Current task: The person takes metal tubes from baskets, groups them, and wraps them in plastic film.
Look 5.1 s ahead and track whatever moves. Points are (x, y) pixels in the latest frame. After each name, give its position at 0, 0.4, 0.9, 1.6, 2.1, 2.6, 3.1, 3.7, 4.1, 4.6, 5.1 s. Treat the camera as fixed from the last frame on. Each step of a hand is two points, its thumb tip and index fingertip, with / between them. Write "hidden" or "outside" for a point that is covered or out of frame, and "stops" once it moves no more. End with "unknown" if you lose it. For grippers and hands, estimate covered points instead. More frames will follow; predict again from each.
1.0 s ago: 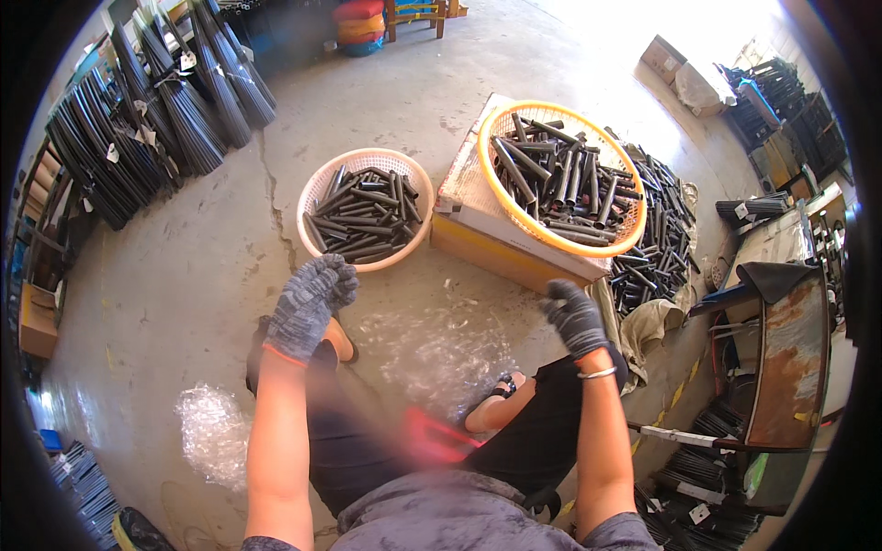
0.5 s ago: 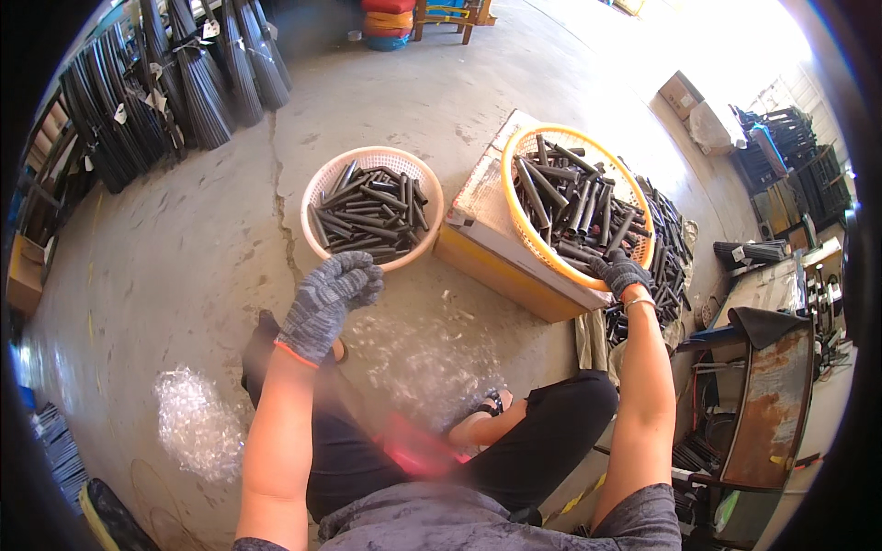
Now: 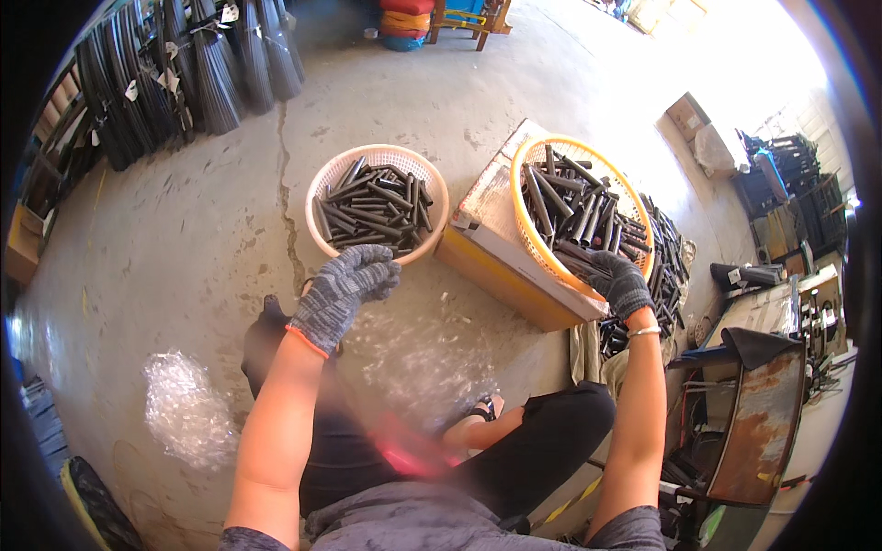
dark metal tube: (579, 255) (606, 232) (616, 222) (598, 233) (612, 223) (661, 213) (538, 230) (494, 261) (448, 192) (448, 199) (449, 212)
dark metal tube: hidden hidden hidden (578, 231) (585, 227) (669, 247) (502, 259) (657, 231) (714, 257) (651, 204) (542, 195)
left hand: (382, 268)/(389, 255) (404, 278)/(409, 265) (435, 307)/(433, 288) (463, 289)/(466, 265) (453, 286)/(454, 262) (459, 271)/(461, 248) (468, 245)/(479, 205) (477, 265)/(475, 250) (459, 224)/(461, 214) (460, 238)/(462, 224) (471, 234)/(477, 226)
right hand: (594, 281)/(597, 260) (619, 247)/(631, 237) (641, 229)/(645, 229) (601, 259)/(605, 248) (596, 251)/(605, 245) (662, 241)/(655, 221) (530, 286)/(536, 278) (636, 221)/(623, 213) (683, 238)/(675, 242) (637, 231)/(633, 230) (542, 235)/(531, 230)

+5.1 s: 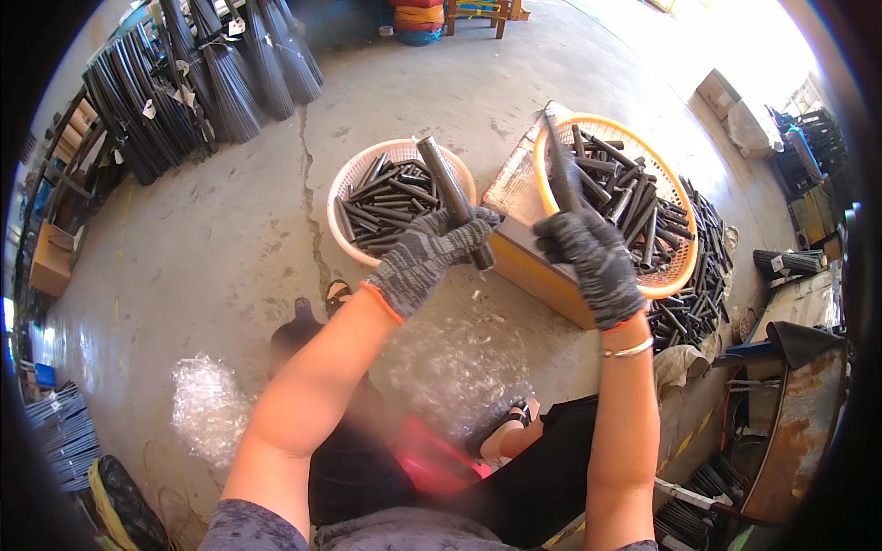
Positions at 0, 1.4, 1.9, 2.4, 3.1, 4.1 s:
dark metal tube: (456, 202) (471, 297) (472, 298) (467, 297) (464, 270) (396, 341)
dark metal tube: (562, 176) (479, 309) (473, 317) (473, 317) (439, 260) (375, 337)
left hand: (481, 226)/(490, 217) (496, 316)/(506, 293) (493, 331)/(498, 313) (487, 326)/(504, 296) (477, 265)/(491, 206) (441, 298)/(459, 291)
right hand: (564, 222)/(553, 218) (530, 224)/(521, 213) (626, 188)/(615, 172) (522, 294)/(519, 270) (543, 269)/(542, 265) (475, 291)/(473, 260)

